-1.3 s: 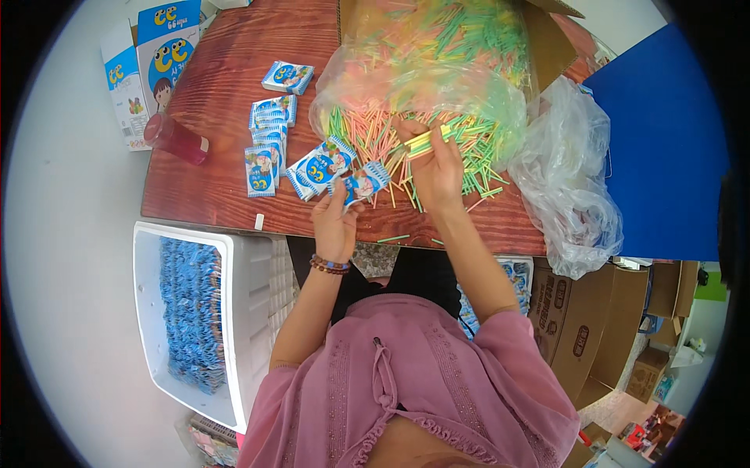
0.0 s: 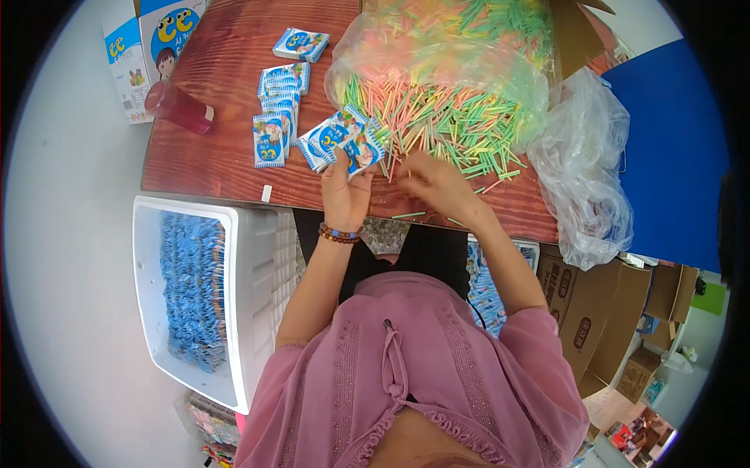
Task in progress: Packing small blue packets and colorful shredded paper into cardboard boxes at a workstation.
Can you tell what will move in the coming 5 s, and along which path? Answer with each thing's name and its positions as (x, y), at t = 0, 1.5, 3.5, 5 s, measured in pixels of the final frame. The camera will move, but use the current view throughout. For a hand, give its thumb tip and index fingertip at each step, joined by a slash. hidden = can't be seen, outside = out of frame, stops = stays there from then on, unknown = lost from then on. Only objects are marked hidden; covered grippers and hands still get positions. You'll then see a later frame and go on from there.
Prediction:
small blue and white packet: (362, 150) (367, 164) (277, 159) (274, 152)
small blue and white packet: (332, 137) (332, 137) (332, 137) (370, 170)
left hand: (336, 150)/(352, 139) (350, 156)/(363, 143) (265, 156)/(267, 155) (360, 168)/(361, 160)
right hand: (409, 172)/(407, 164) (392, 155)/(404, 158) (370, 176)/(366, 171) (391, 164)/(395, 165)

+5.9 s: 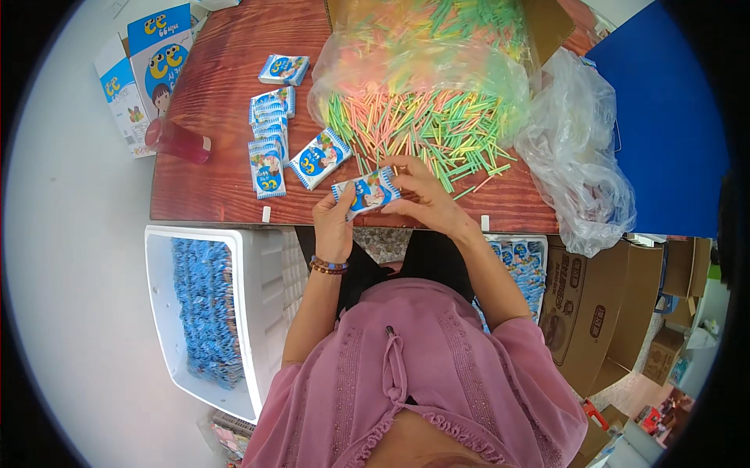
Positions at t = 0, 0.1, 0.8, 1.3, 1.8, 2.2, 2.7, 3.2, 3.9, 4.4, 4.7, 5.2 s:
small blue and white packet: (367, 193) (370, 193) (367, 197) (366, 199) (369, 198) (368, 198) (369, 196) (369, 196) (370, 181) (375, 165) stops
bunch of colorful candy straws: hidden hidden hidden hidden hidden hidden (450, 102) (436, 114) (422, 125) (430, 126) (421, 137) (415, 138)
left hand: (348, 187)/(357, 185) (350, 185)/(359, 183) (346, 191)/(355, 193) (347, 192)/(356, 192) (348, 193)/(357, 190) (347, 193)/(356, 190) (348, 193)/(357, 189) (346, 193)/(355, 190) (347, 182)/(358, 180) (352, 164)/(366, 165) stops
right hand: (389, 210)/(385, 190) (387, 214)/(379, 195) (478, 124)/(463, 111) (463, 118)/(458, 111) (465, 115)/(459, 104) (462, 119)/(453, 110) (462, 117)/(452, 105) (443, 114)/(433, 115) (418, 129)/(417, 125) (428, 117)/(400, 116) (424, 129)/(396, 126) (420, 127)/(390, 126)

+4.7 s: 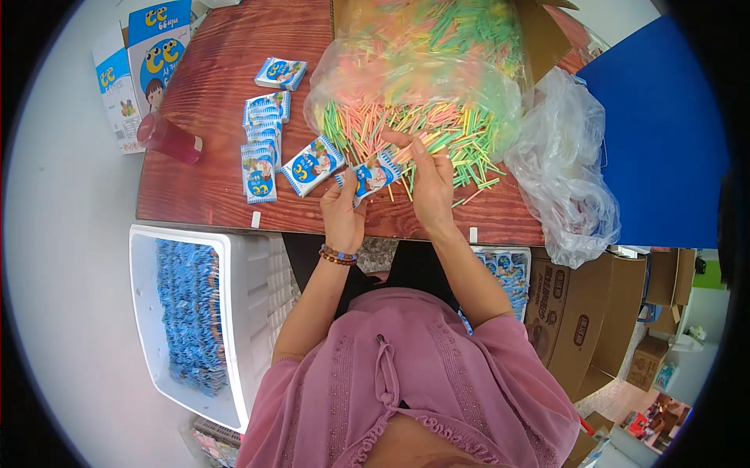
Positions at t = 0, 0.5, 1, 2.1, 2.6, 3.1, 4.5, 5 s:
small blue and white packet: (370, 175) (370, 176) (372, 175) (360, 156) (372, 169) (371, 175) (260, 177) (258, 178)
small blue and white packet: (313, 165) (313, 165) (313, 165) (313, 165) (313, 165) (313, 165) (316, 157) (331, 145)
bunch of colorful candy straws: (417, 149) (412, 150) (402, 148) hidden hidden hidden hidden hidden
left hand: (348, 172)/(358, 175) (347, 172)/(357, 171) (349, 173)/(358, 172) (339, 165)/(349, 147) (367, 178)/(367, 159) (372, 183)/(375, 173) (258, 174)/(239, 167) (257, 177)/(238, 169)
right hand: (420, 141)/(393, 137) (417, 139)/(387, 136) (406, 141)/(385, 136) (401, 145)/(383, 137) (389, 151)/(378, 159) (387, 160)/(384, 169) (325, 149)/(339, 137) (351, 129)/(348, 136)

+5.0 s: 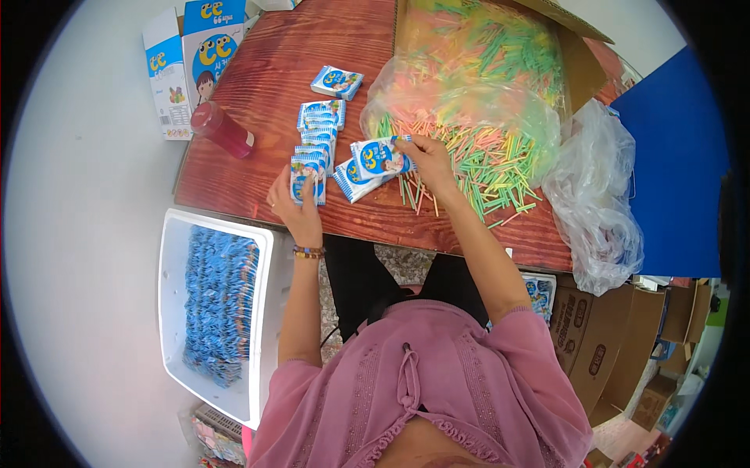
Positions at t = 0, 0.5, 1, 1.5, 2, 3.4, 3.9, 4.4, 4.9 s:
small blue and white packet: (381, 157) (388, 198) (391, 203) (395, 204) (403, 207) (393, 208) (414, 190) (424, 188) (420, 185)
bunch of colorful candy straws: hidden hidden hidden hidden hidden (496, 165) (477, 152) (465, 162) (445, 165)
left hand: (306, 180)/(288, 169) (377, 191)/(376, 183) (376, 196)/(379, 192) (375, 197)/(381, 195) (380, 201)/(389, 207) (373, 202)/(381, 202) (395, 186)/(403, 189) (401, 183)/(413, 184) (400, 181)/(409, 177)
right hand: (400, 144)/(396, 150) (403, 184)/(413, 192) (406, 195)/(409, 203) (406, 225)/(398, 206) (451, 206)/(446, 202) (490, 165)/(483, 166) (489, 142)/(482, 141) (471, 152)/(462, 152) (455, 163)/(441, 150)

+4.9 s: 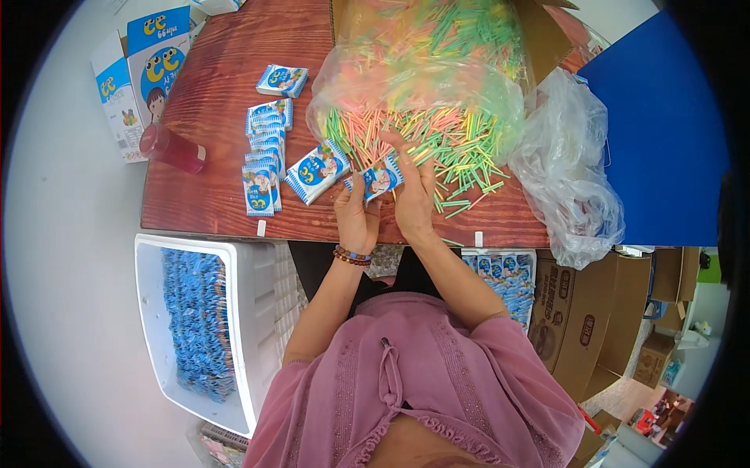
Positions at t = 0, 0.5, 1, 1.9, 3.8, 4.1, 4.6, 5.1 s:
small blue and white packet: (377, 178) (365, 180) (364, 188) (370, 188) (349, 199) (338, 200) (297, 202) (265, 189)
few green candy straws: hidden hidden (450, 188) (430, 165) hidden hidden hidden hidden
left hand: (357, 176)/(367, 170) (343, 181)/(354, 170) (340, 187)/(355, 180) (347, 188)/(361, 178) (355, 205)/(350, 181) (339, 213)/(335, 196) (301, 208)/(297, 198) (277, 200)/(245, 187)
right hand: (411, 152)/(395, 140) (420, 162)/(413, 147) (459, 207)/(457, 197) (422, 169)/(421, 164) (371, 186)/(367, 183) (343, 199)/(340, 188) (307, 191)/(310, 185) (285, 165)/(293, 154)

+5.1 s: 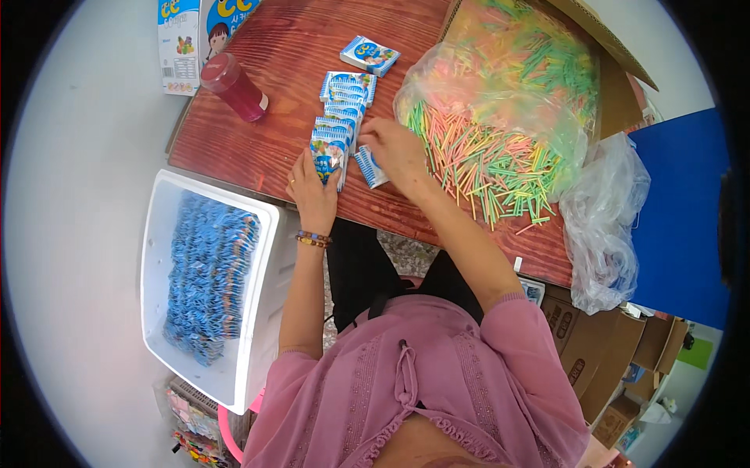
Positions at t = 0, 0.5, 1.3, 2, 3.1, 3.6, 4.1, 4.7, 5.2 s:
small blue and white packet: (327, 158) (328, 161) (330, 175) stops
small blue and white packet: (373, 164) (397, 145) (416, 195) (423, 204) (432, 206) (433, 209) (429, 208) (433, 208) (429, 198)
left hand: (335, 174)/(306, 150) (337, 172)/(305, 147) (403, 184)/(404, 174) (402, 191)/(407, 191) (410, 193)/(418, 200) (412, 196)/(420, 197) (408, 195)/(416, 194) (412, 194)/(420, 196) (409, 189)/(416, 192)
right hand: (360, 140)/(369, 132) (412, 136)/(423, 140) (434, 181)/(431, 180) (447, 200)/(447, 207) (494, 190)/(491, 180) (537, 155)/(541, 153) (514, 153)/(510, 143) (526, 150)/(520, 139) (515, 141)/(508, 137)

